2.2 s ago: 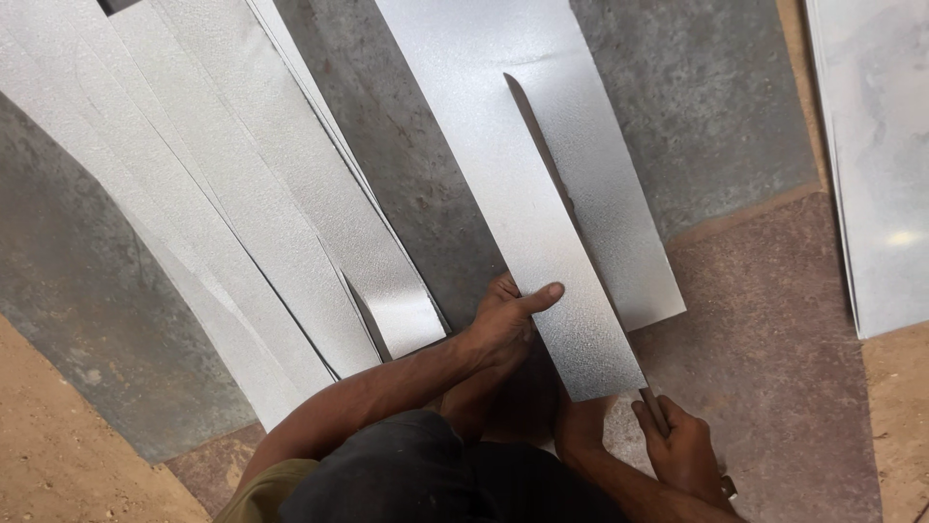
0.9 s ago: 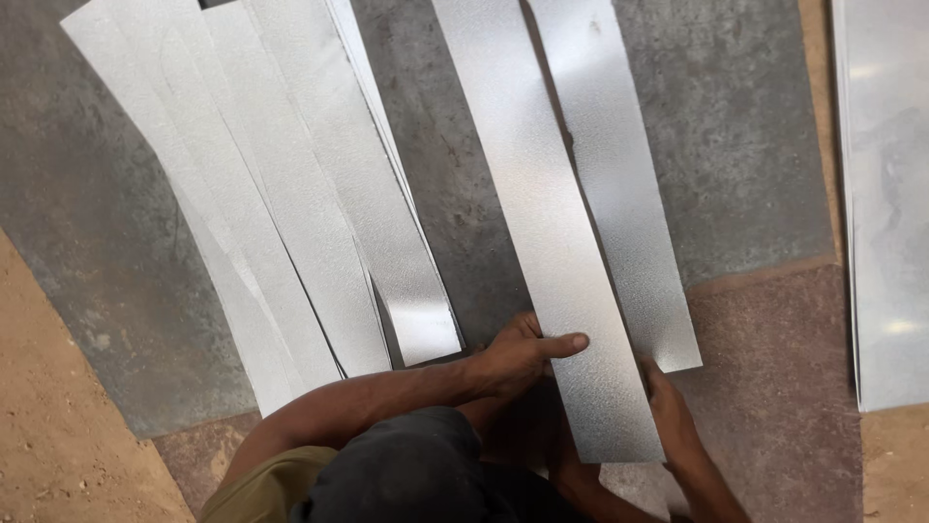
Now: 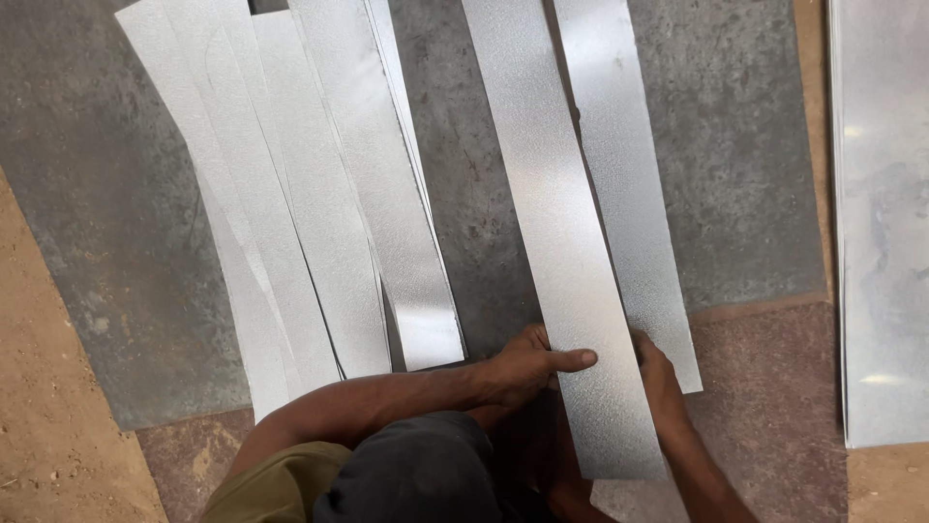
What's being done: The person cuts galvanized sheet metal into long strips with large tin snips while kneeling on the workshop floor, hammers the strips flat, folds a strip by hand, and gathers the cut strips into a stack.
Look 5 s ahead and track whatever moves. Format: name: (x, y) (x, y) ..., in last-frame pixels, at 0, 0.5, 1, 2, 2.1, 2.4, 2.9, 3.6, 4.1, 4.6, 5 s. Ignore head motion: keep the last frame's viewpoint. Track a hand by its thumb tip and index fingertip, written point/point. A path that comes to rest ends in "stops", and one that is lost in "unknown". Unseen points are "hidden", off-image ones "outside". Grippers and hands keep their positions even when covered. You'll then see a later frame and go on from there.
large rusty tin snips: (581, 142) (577, 139) (606, 271) (625, 286) (625, 287) (618, 254) (611, 227) (558, 269) stops
galvanized metal strip: (544, 189) (564, 238) (559, 284) (594, 332) (593, 333) (596, 330) (596, 319) (412, 181) (396, 166) (400, 172) hidden
galvanized metal strip: (624, 167) (629, 165) (649, 263) (663, 268) (663, 270) (661, 275) (660, 277) (652, 284) (658, 276) (550, 150) (401, 178)
stack of galvanized metal strips: (380, 160) (380, 160) (380, 160) (380, 160) (380, 160) (380, 160) (380, 160) (380, 160) (380, 160) (380, 160) (366, 224)
left hand: (588, 356)/(594, 352) (557, 314)/(581, 324) (485, 301)/(539, 347) (590, 303)/(593, 293) (589, 302)/(591, 293) (591, 321)/(592, 312) (589, 316)/(590, 307) (394, 83)/(385, 86) (421, 176)/(369, 134) (411, 291)/(385, 278) (425, 294)/(397, 296)
right hand: (607, 352)/(623, 331) (598, 325)/(612, 325) (592, 380)/(601, 367) (658, 452)/(656, 455) (653, 450)/(655, 449) (642, 428)/(665, 414) (634, 411)/(656, 389) (631, 412)/(666, 394) (669, 407)/(714, 402) (586, 187)/(585, 178) (467, 281)/(490, 247)

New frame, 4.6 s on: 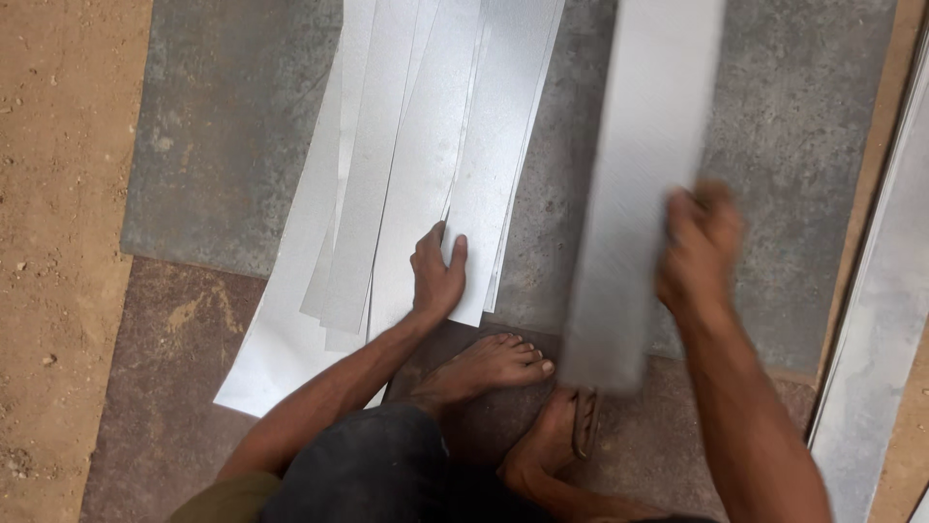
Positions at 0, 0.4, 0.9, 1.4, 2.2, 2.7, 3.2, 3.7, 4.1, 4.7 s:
galvanized metal strip: (646, 167) (497, 145) hidden hidden hidden hidden hidden hidden hidden hidden
stack of galvanized metal strips: (502, 138) (498, 146) (499, 150) (613, 138) (686, 246) (673, 261) (671, 258) (671, 263) stops
left hand: (463, 241)/(438, 225) (470, 252)/(435, 248) (465, 255)/(452, 254) (617, 288)/(611, 291) (655, 169)/(731, 142) (657, 176)/(721, 149) stops
right hand: (671, 202)/(670, 197) (512, 257)/(538, 241) (496, 255)/(515, 254) (648, 251)/(657, 237) (661, 474)/(668, 478) stops

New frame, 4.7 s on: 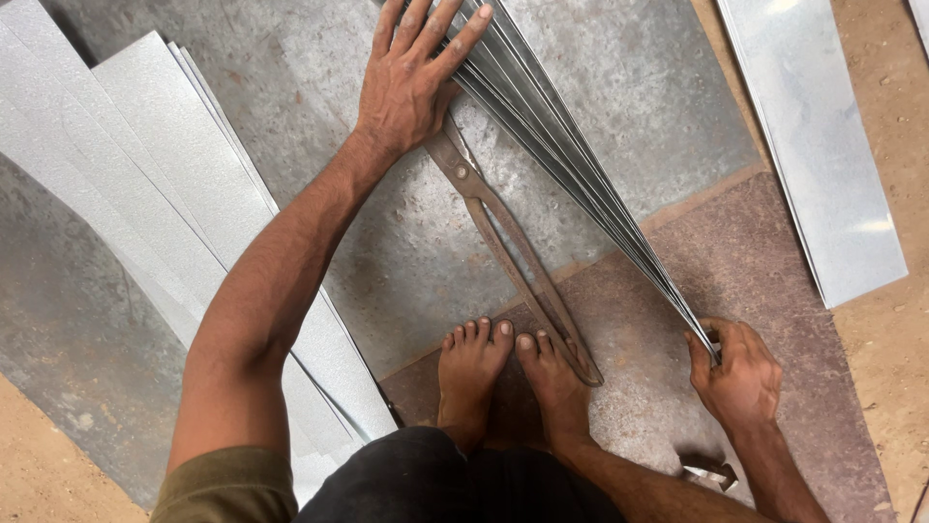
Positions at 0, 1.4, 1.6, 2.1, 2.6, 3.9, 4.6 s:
stack of galvanized metal strips: (555, 150) (618, 214) (609, 222) (638, 239) (654, 238) (654, 247) (663, 254)
left hand: (459, 78)/(486, 19) (528, 71)/(505, 19) (514, 82)/(492, 36) (541, 74)/outside (536, 56)/outside (477, 50)/(556, 14) (488, 57)/(568, 9)
right hand: (693, 335)/(705, 329) (727, 369)/(758, 380) (715, 385)/(744, 395) (745, 399)/(776, 406) (816, 417)/(845, 430) (713, 424)/(801, 395) (714, 421)/(806, 392)

